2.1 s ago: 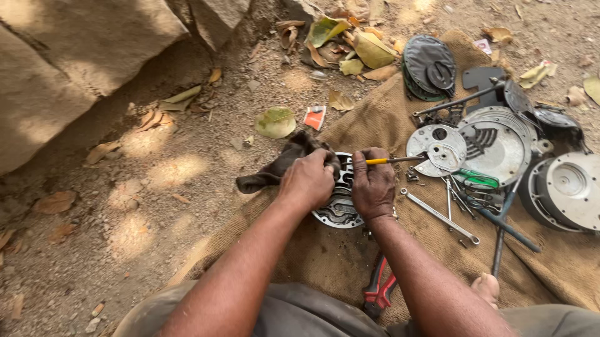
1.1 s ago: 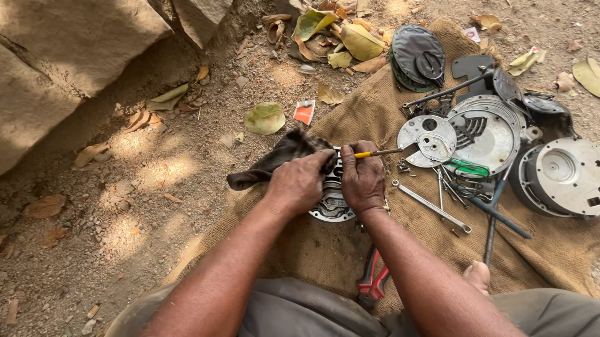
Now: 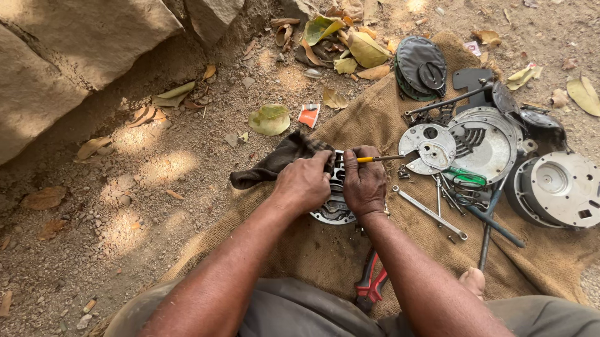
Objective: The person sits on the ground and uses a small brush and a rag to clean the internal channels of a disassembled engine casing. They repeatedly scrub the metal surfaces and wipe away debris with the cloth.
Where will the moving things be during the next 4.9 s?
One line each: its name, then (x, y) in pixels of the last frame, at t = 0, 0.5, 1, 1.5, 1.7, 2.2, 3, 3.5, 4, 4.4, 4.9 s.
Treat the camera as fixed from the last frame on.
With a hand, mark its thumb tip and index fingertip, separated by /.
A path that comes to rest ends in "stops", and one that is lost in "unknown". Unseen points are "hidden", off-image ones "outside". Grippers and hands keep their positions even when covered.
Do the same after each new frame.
small yellow-handled brush: (373, 159) (373, 159) (373, 159) (372, 158) (375, 152) (464, 175) (386, 195) (348, 207) (348, 204) (341, 208) (360, 195)
dark greasy rag: (281, 157) (281, 158) (284, 158) (284, 159) (277, 165) (255, 194) (247, 194) (249, 193) (250, 192) stops
left hand: (324, 177)/(327, 156) (322, 176)/(329, 157) (318, 184)/(335, 152) (315, 184)/(323, 176) (296, 190)/(302, 187) (269, 258)/(253, 244) (263, 282)/(255, 229) (263, 282)/(258, 233) (268, 280)/(259, 230) stops
right hand: (349, 150)/(352, 157) (350, 151)/(351, 158) (348, 151)/(351, 158) (346, 152)/(350, 160) (349, 152)/(347, 160) (450, 175)/(431, 185) (371, 194)/(370, 196) (330, 210)/(333, 205) (331, 209)/(326, 202) (325, 213)/(322, 206) (343, 193)/(338, 190)

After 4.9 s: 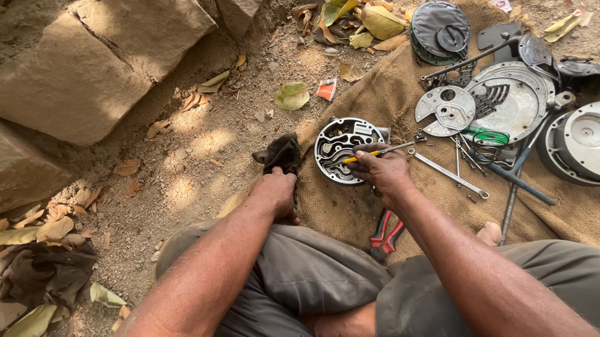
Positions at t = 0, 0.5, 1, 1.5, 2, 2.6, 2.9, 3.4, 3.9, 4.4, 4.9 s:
small yellow-handled brush: (377, 153) (363, 157) (357, 158) (355, 162) (354, 158) (347, 175) (352, 191) (355, 187) (358, 184) stops
left hand: (297, 226)/(288, 185) (297, 226)/(288, 185) (298, 226)/(290, 184) (298, 208)/(292, 188) (318, 174)/(314, 158) (322, 174)/(310, 152) (322, 177)/(311, 145) (324, 179)/(312, 144) (324, 180)/(316, 142) (329, 177)/(320, 139) (325, 178)/(319, 138)
right hand: (359, 151)/(356, 150) (350, 166)/(343, 161) (348, 164)/(339, 160) (347, 169)/(339, 165) (350, 166)/(341, 161) (345, 182)/(337, 177) (347, 194)/(335, 190) (348, 191)/(337, 187) (352, 192)/(340, 185) (358, 191)/(342, 179) (351, 189)/(338, 180)

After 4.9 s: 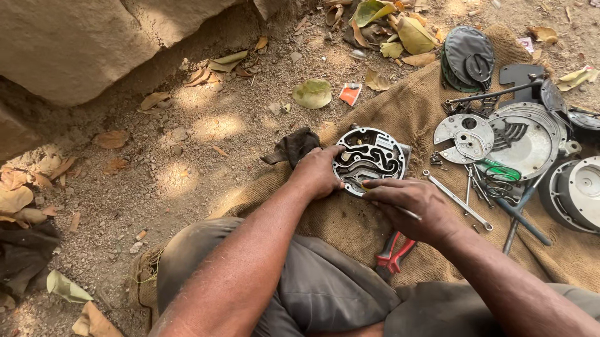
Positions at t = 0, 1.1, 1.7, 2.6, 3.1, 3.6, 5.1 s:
small yellow-handled brush: (389, 202) (389, 203) (397, 190) (395, 196) (412, 178) hidden (393, 203)
right hand: (379, 207)/(368, 196) (376, 204)/(368, 196) (378, 191)/(372, 186) (377, 196)/(372, 188) (391, 180)/(388, 170) (404, 166)/(397, 178) (398, 204)/(389, 193)

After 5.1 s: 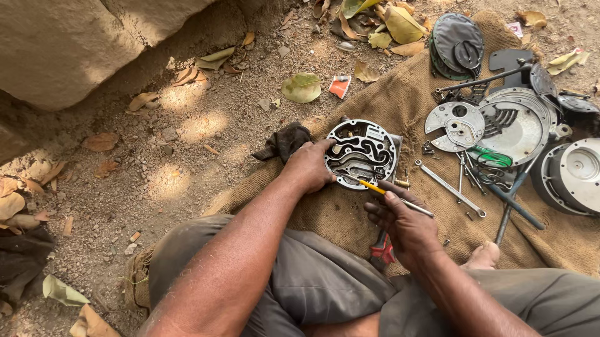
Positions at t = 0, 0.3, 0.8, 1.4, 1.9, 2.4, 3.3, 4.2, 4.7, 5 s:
small yellow-handled brush: (385, 193) (388, 189) (386, 187) (381, 182) (400, 166) (399, 174) (413, 185) (385, 186) (374, 186) (369, 190)
dark greasy rag: (286, 141) (286, 141) (286, 141) (286, 141) (293, 147) (321, 163) (307, 169) (301, 160) (294, 153) (291, 150)
left hand: (336, 182)/(332, 140) (335, 183)/(333, 140) (334, 183)/(331, 141) (335, 182)/(330, 139) (312, 167)/(313, 133) (329, 168)/(326, 145) (297, 162)/(296, 155) (306, 169)/(304, 159) stops
right hand: (390, 194)/(381, 184) (392, 187)/(380, 180) (391, 186)/(380, 181) (375, 184)/(366, 175) (407, 163)/(394, 158) (410, 169)/(396, 166) (410, 181)/(400, 177) (377, 186)/(370, 180) (366, 188)/(360, 181) (359, 190)/(353, 184)

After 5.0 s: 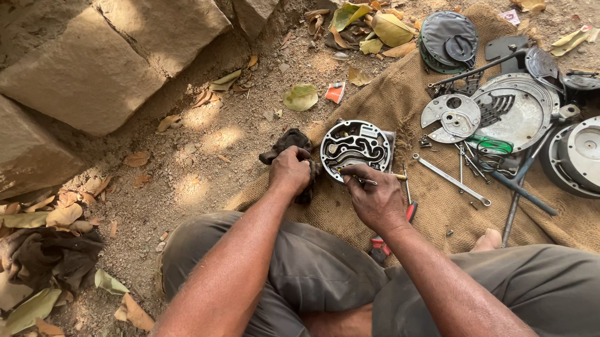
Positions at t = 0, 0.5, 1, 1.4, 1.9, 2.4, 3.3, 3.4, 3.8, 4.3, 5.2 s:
small yellow-handled brush: (358, 179) (354, 161) (372, 156) (357, 153) (382, 141) (359, 154) (359, 155) (366, 156) (377, 149) (356, 156) (360, 160)
left hand: (306, 165)/(307, 158) (306, 165)/(306, 158) (306, 166)/(308, 159) (306, 167)/(307, 159) (309, 165)/(309, 158) (309, 165)/(310, 159) (308, 165)/(309, 158) (308, 166)/(309, 159) (308, 167)/(310, 159) (309, 165)/(310, 158) (325, 176)/(307, 165)
right hand: (347, 180)/(343, 175) (349, 160)/(349, 158) (372, 151)/(366, 152) (354, 154)/(352, 155) (387, 132)/(376, 140) (357, 153)/(358, 156) (357, 151)/(357, 153) (369, 149)/(365, 150) (387, 141)/(378, 146) (353, 152)/(353, 154) (357, 156)/(353, 158)

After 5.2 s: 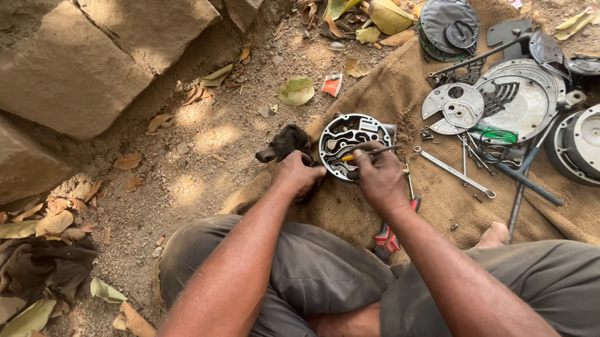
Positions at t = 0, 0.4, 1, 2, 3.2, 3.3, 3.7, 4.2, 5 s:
small yellow-handled brush: (360, 155) (372, 152) (364, 153) (356, 152) (356, 154) (357, 153) (368, 154) stops
left hand: (324, 172)/(305, 161) (312, 174)/(309, 164) (314, 174)/(316, 168) (317, 170)/(318, 167) (322, 168)/(322, 165) (323, 168)/(323, 163) (325, 169)/(329, 162) stops
right hand: (357, 151)/(353, 154) (381, 142)/(369, 147) (363, 146)/(358, 148) (352, 151)/(349, 153) (351, 155)/(350, 154) (351, 151)/(346, 149) (358, 150)/(360, 151) (350, 153)/(350, 149) (352, 153)/(349, 150)

